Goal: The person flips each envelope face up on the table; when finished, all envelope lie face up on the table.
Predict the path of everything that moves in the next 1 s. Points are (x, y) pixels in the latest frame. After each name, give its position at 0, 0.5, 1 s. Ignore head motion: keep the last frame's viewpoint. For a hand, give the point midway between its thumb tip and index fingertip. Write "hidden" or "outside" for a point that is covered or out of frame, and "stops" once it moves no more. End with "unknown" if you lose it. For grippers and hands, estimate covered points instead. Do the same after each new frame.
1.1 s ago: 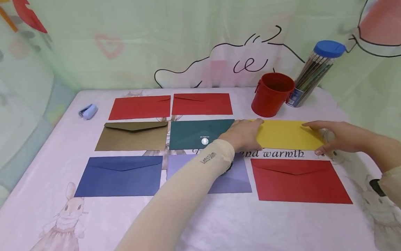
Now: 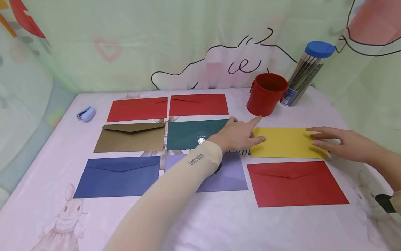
yellow envelope: (286, 142) (283, 137) (290, 125)
left hand: (272, 127) (272, 138) (276, 119)
right hand: (317, 139) (312, 142) (326, 116)

